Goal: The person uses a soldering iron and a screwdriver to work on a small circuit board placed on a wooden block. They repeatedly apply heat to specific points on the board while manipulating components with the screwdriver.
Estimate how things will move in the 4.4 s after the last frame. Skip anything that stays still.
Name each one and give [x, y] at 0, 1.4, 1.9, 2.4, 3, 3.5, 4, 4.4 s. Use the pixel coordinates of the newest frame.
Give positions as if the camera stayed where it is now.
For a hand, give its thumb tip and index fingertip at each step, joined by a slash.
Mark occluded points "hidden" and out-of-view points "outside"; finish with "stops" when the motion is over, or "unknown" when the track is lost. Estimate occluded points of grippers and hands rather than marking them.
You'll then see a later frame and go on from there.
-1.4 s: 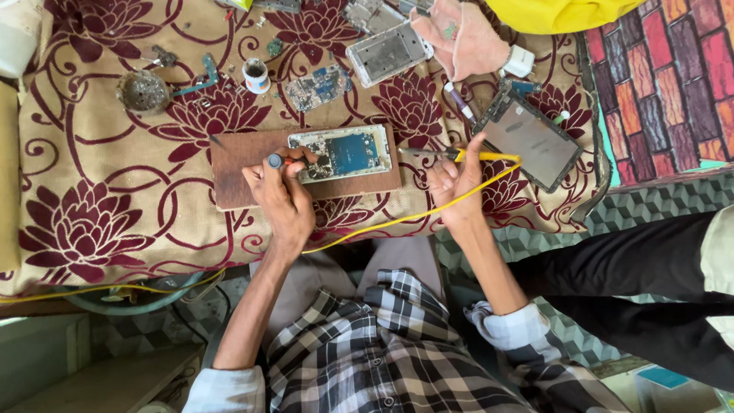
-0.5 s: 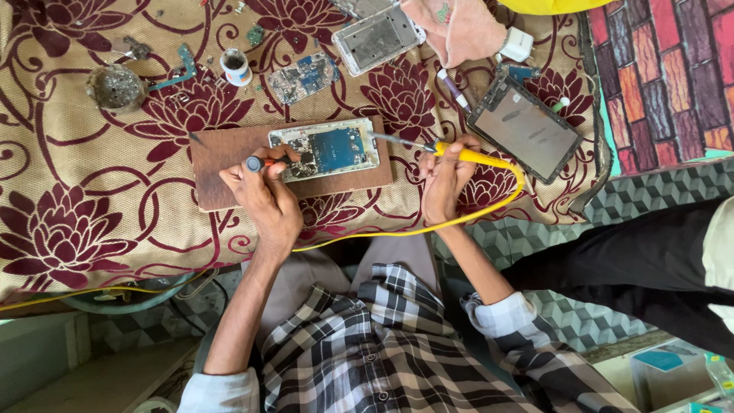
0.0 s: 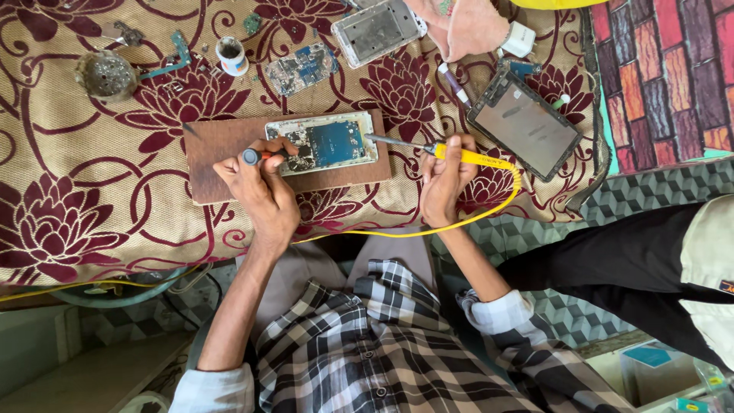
yellow soldering iron: [442, 151] [437, 153] [437, 155] [439, 156] [432, 158] [396, 170] [392, 164] [385, 136]
right hand: [457, 141]/[445, 151] [451, 143]/[443, 153] [450, 144]/[444, 154] [450, 144]/[446, 154] [441, 156]/[437, 150] [404, 163]/[403, 163] [398, 154]/[404, 158] [371, 122]/[386, 137]

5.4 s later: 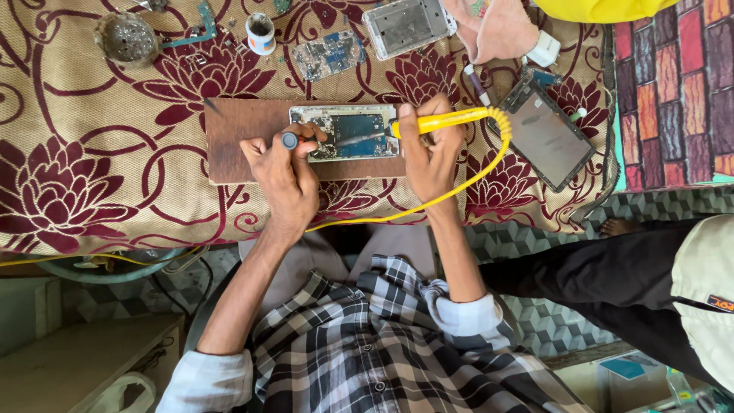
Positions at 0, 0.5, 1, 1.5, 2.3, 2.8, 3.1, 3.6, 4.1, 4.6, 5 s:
yellow soldering iron: [411, 126] [413, 148] [411, 131] [424, 143] [464, 150] stops
right hand: [403, 111]/[412, 131] [390, 131]/[406, 149] [406, 117]/[409, 143] [426, 130]/[424, 140] [478, 139]/[473, 149] stops

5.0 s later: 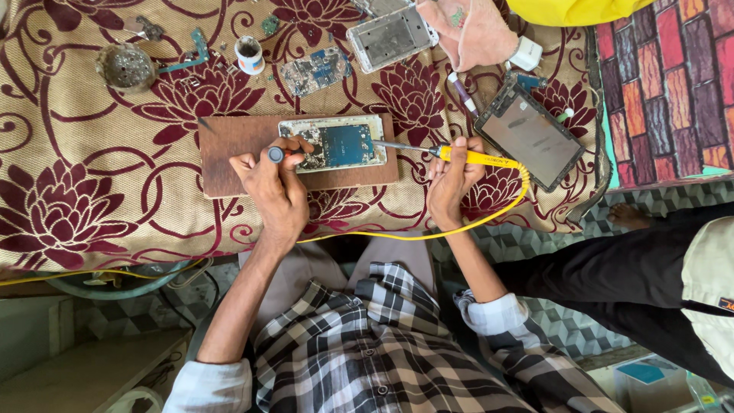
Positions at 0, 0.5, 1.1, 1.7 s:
orange screwdriver with grey cap: [284, 153] [286, 153] [283, 153] [282, 135]
left hand: [283, 155]/[294, 152] [283, 154]/[295, 151] [280, 161]/[293, 154] [289, 135]/[293, 128]

